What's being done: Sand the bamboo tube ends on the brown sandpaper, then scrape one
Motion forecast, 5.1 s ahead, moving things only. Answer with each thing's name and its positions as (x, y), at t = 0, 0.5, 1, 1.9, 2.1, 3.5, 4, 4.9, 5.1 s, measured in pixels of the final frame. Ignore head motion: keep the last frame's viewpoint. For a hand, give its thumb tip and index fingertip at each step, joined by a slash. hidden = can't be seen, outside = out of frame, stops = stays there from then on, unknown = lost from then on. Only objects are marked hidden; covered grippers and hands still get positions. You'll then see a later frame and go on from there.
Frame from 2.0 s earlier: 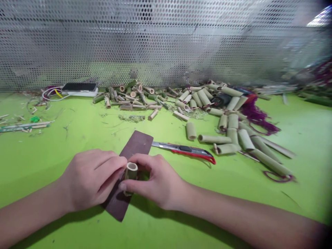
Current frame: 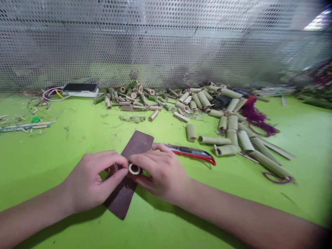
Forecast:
short green bamboo tube: (134, 170) (134, 168) (139, 161) (130, 179) (135, 163) (126, 183) (134, 154) (126, 178) (121, 199)
left hand: (126, 168)/(128, 175) (123, 166)/(126, 172) (121, 184)/(129, 150) (117, 204)/(128, 150) unknown
right hand: (129, 170)/(131, 168) (128, 170)/(131, 165) (135, 167)/(133, 152) (133, 176)/(135, 173) (137, 172)/(136, 168) (132, 180)/(133, 176) (135, 165)/(129, 161) (130, 183)/(121, 177) (131, 186)/(123, 181)

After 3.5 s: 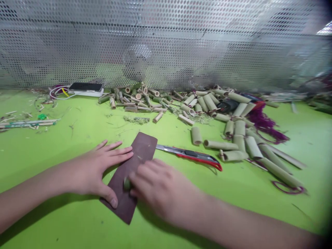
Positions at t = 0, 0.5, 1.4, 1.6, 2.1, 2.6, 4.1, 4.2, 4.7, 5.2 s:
short green bamboo tube: (129, 183) (138, 155) (130, 179) (124, 199) (129, 176) (140, 149) (129, 172) (136, 158) (121, 189) (123, 186)
left hand: (118, 207)/(131, 150) (118, 207)/(130, 150) (116, 208)/(128, 148) (114, 207)/(127, 146) (113, 212)/(127, 146) stops
right hand: (136, 181)/(137, 177) (139, 166)/(133, 162) (134, 184)/(125, 177) (135, 187)/(127, 181) (136, 174)/(129, 170) (139, 162)/(132, 156) (135, 174)/(127, 167) (139, 164)/(132, 157) (130, 185)/(122, 179) (132, 181)/(127, 172)

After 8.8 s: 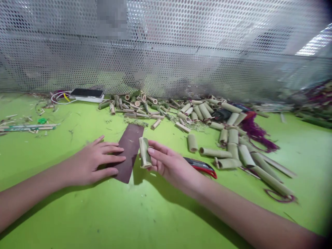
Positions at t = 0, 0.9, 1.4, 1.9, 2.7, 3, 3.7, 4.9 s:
short green bamboo tube: (145, 153) (141, 161) (139, 167) (141, 164) (142, 177) (148, 167) (140, 184) (127, 215)
brown sandpaper strip: (128, 153) (97, 150) (104, 166) (110, 178) (109, 191) (131, 190) (129, 189) (128, 191)
left hand: (118, 169)/(126, 159) (119, 163)/(118, 157) (117, 163)/(120, 156) (114, 177)/(125, 162) (121, 191)/(131, 165) (121, 196)/(129, 162) (123, 224)/(132, 163) (109, 236)/(131, 164)
right hand: (145, 150)/(139, 142) (141, 160)/(142, 149) (139, 172)/(135, 157) (143, 169)/(138, 162) (143, 177)/(136, 171) (140, 171)/(136, 164) (135, 193)/(130, 193) (125, 202)/(124, 202)

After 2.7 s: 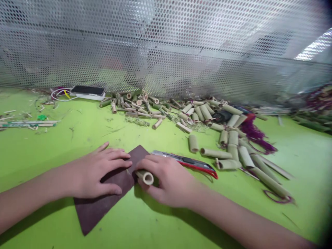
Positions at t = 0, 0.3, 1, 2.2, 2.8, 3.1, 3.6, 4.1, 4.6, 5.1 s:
short green bamboo tube: (144, 176) (151, 166) (142, 183) (129, 214) (135, 176) (131, 215) (129, 215) (133, 213) (129, 209) (131, 207)
brown sandpaper strip: (111, 190) (134, 189) stops
left hand: (123, 190)/(132, 164) (123, 195)/(131, 161) (126, 223)/(134, 162) (111, 234)/(133, 163) (113, 237)/(131, 161) (114, 233)/(131, 162) (115, 236)/(131, 162) stops
right hand: (145, 176)/(138, 170) (142, 170)/(139, 163) (137, 192)/(132, 192) (128, 201)/(126, 201) (127, 193)/(127, 189) (128, 207)/(127, 203) (131, 206)/(133, 202) (134, 211)/(135, 205) (127, 212)/(131, 200) (127, 215)/(131, 203)

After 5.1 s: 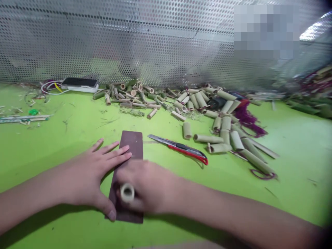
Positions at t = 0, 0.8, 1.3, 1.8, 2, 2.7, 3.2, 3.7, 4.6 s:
short green bamboo tube: (127, 192) (143, 170) (140, 167) (141, 183) (139, 203) (133, 177) (140, 157) (139, 158) (137, 172)
right hand: (123, 198)/(127, 188) (138, 174)/(133, 174) (129, 172)/(130, 174) (128, 192)/(120, 183) (129, 197)/(126, 190) (122, 187)/(128, 184) (128, 174)/(134, 172) (126, 178)/(132, 180) (130, 179)/(131, 175)

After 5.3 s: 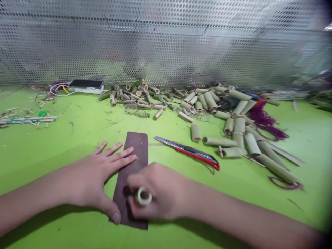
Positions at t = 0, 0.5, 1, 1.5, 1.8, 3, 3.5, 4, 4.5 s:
short green bamboo tube: (142, 196) (143, 209) (135, 206) (138, 184) (137, 188) (143, 190) (139, 221) (134, 213) (138, 188)
left hand: (117, 222)/(133, 154) (117, 225)/(135, 155) (118, 226)/(134, 155) (119, 227)/(135, 156) (118, 225)/(135, 155) (118, 226)/(135, 155) (118, 226)/(134, 156) (117, 226)/(134, 156) (117, 229)/(134, 157)
right hand: (132, 198)/(138, 195) (134, 205)/(140, 199) (131, 202)/(133, 197) (129, 192)/(133, 189) (128, 203)/(131, 196) (131, 199)/(134, 191) (129, 216)/(133, 203) (126, 210)/(131, 196) (130, 192)/(132, 184)

